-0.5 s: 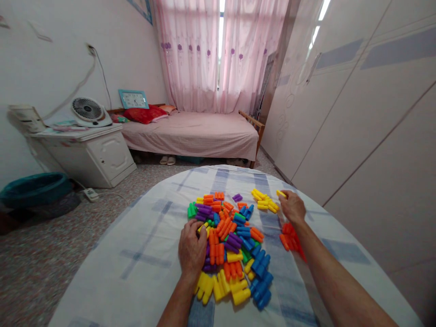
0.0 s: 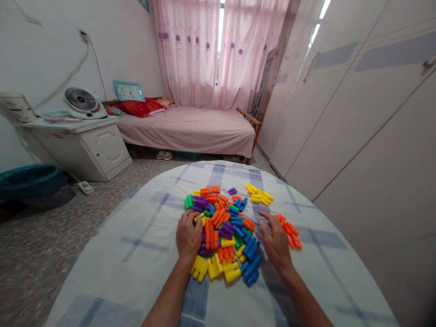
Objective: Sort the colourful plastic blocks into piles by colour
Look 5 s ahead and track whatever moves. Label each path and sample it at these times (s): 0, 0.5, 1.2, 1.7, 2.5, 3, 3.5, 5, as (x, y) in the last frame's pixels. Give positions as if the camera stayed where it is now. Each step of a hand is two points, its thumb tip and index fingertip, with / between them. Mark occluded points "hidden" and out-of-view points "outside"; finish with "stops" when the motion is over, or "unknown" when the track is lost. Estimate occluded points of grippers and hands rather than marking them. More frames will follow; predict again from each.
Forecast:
purple block piece: (227, 231) (227, 231) (215, 220) (206, 212) (199, 200) (174, 222) (170, 234) (141, 247)
left hand: (199, 216)/(201, 215) (191, 214)/(194, 210) (234, 237)/(238, 221) (207, 217)/(211, 205) (199, 203)/(202, 198) (171, 218)/(173, 211) (178, 233)/(175, 222) (192, 216)/(193, 212)
right hand: (263, 219)/(258, 211) (263, 231)/(257, 224) (260, 232)/(254, 226) (259, 232)/(253, 226) stops

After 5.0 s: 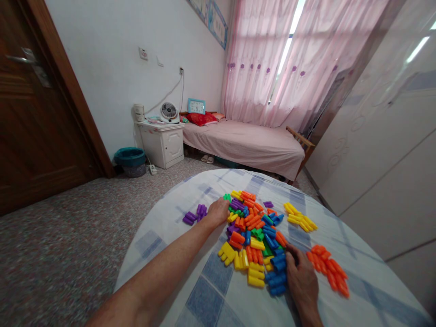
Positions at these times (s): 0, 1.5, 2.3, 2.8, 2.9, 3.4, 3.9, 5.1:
purple block piece: (236, 206) (194, 204) (196, 207) (196, 207) (196, 207) hidden hidden hidden
purple block piece: (230, 231) (230, 231) (230, 226) (220, 221) (209, 217) (201, 215) stops
purple block piece: hidden hidden hidden (232, 238) (232, 238) (232, 238) (234, 239) (194, 202)
left hand: (227, 212)/(228, 209) (197, 202)/(198, 201) (234, 233)/(232, 228) (217, 228)/(218, 222) (207, 224)/(208, 216) (195, 217)/(197, 209) (234, 244)/(237, 237) (195, 197)/(195, 197)

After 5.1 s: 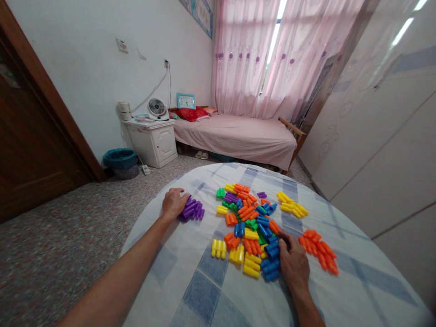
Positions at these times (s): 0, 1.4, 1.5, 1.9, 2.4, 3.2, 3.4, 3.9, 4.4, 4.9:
long purple block: (231, 197) (213, 185) (205, 186) (202, 190) (197, 195) stops
small orange block piece: (275, 228) (275, 228) (275, 228) (275, 228) (275, 228) (275, 228) (275, 228) (275, 228) (278, 225) (326, 244)
left hand: (188, 193)/(188, 193) (213, 190)/(212, 189) (205, 191)/(205, 190) (214, 199)/(214, 198) (230, 213)/(227, 205) (218, 204)/(222, 201) (218, 203)/(223, 201) (219, 203)/(225, 203) stops
right hand: (282, 239)/(279, 233) (282, 239)/(278, 233) (282, 239)/(278, 233) (283, 239)/(278, 232) (282, 239)/(277, 232) (284, 238)/(279, 233) (283, 238)/(279, 233) (278, 236)/(281, 228) (280, 227)/(280, 222) (337, 245)/(332, 243)

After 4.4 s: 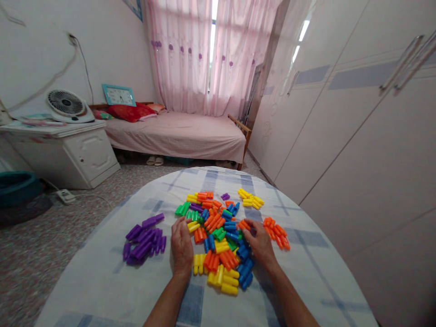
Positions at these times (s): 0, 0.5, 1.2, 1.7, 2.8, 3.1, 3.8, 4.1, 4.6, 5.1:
small orange block piece: (244, 225) (279, 226) stops
blue block piece: (244, 251) (244, 251) (244, 251) (288, 273) hidden hidden (298, 286) stops
blue block piece: (245, 274) (245, 274) (245, 274) (245, 274) (265, 269) (275, 274) (284, 278) stops
blue block piece: (231, 226) (231, 226) (231, 226) (231, 226) (231, 226) (231, 226) (231, 226) (229, 229) (278, 256) (269, 260)
right hand: (246, 227)/(245, 221) (286, 225)/(283, 223) (240, 255)/(240, 239) (283, 278)/(284, 260) (262, 279)/(264, 258) (272, 279)/(273, 261) (250, 252)/(247, 235) (231, 237)/(226, 222) (278, 262)/(271, 247) (280, 258)/(279, 241)

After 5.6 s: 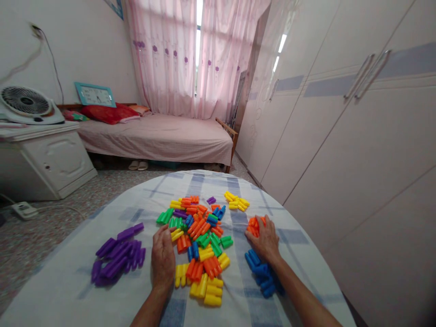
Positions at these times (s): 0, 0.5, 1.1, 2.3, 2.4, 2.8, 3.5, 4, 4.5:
small purple block: hidden hidden hidden (180, 263) (180, 263) (179, 266) (141, 240) hidden hidden
left hand: (166, 233)/(175, 229) (168, 233)/(176, 230) (168, 232)/(177, 229) (170, 233)/(177, 229) (171, 236)/(177, 230) (177, 268)/(182, 261) (138, 242)/(146, 238) (178, 217)/(183, 215) (179, 214)/(184, 213)
right hand: (248, 230)/(257, 217) (235, 208)/(241, 197) (225, 197)/(231, 189) (201, 281)/(194, 277) (203, 299)/(196, 292) (215, 281)/(221, 257) (216, 274)/(220, 254) stops

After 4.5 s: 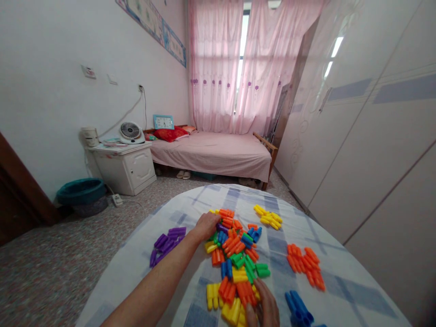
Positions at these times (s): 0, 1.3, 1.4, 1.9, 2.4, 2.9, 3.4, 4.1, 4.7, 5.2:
long purple block: (222, 228) (179, 225) (176, 225) stops
yellow block piece: (214, 213) (214, 213) (214, 213) (215, 219) (215, 216) (218, 228) (216, 234) stops
orange block piece: (246, 292) (246, 292) (246, 292) (246, 292) (246, 292) (246, 292) (246, 292) (249, 300) (314, 251) (299, 249)
left hand: (215, 226)/(220, 226) (192, 217)/(195, 214) (202, 216)/(205, 209) (211, 220)/(212, 216) (211, 216)/(212, 213) (215, 230)/(217, 224) (211, 241)/(215, 235) (206, 237)/(210, 232) (201, 232)/(207, 230) (202, 232)/(208, 232)
right hand: (250, 303)/(253, 283) (249, 305)/(254, 284) (250, 305)/(254, 284) (249, 305)/(252, 284) (248, 305)/(252, 283) (249, 304)/(253, 282) (250, 306)/(254, 283) (247, 304)/(252, 285) (309, 250)/(310, 243) (295, 248)/(297, 239)

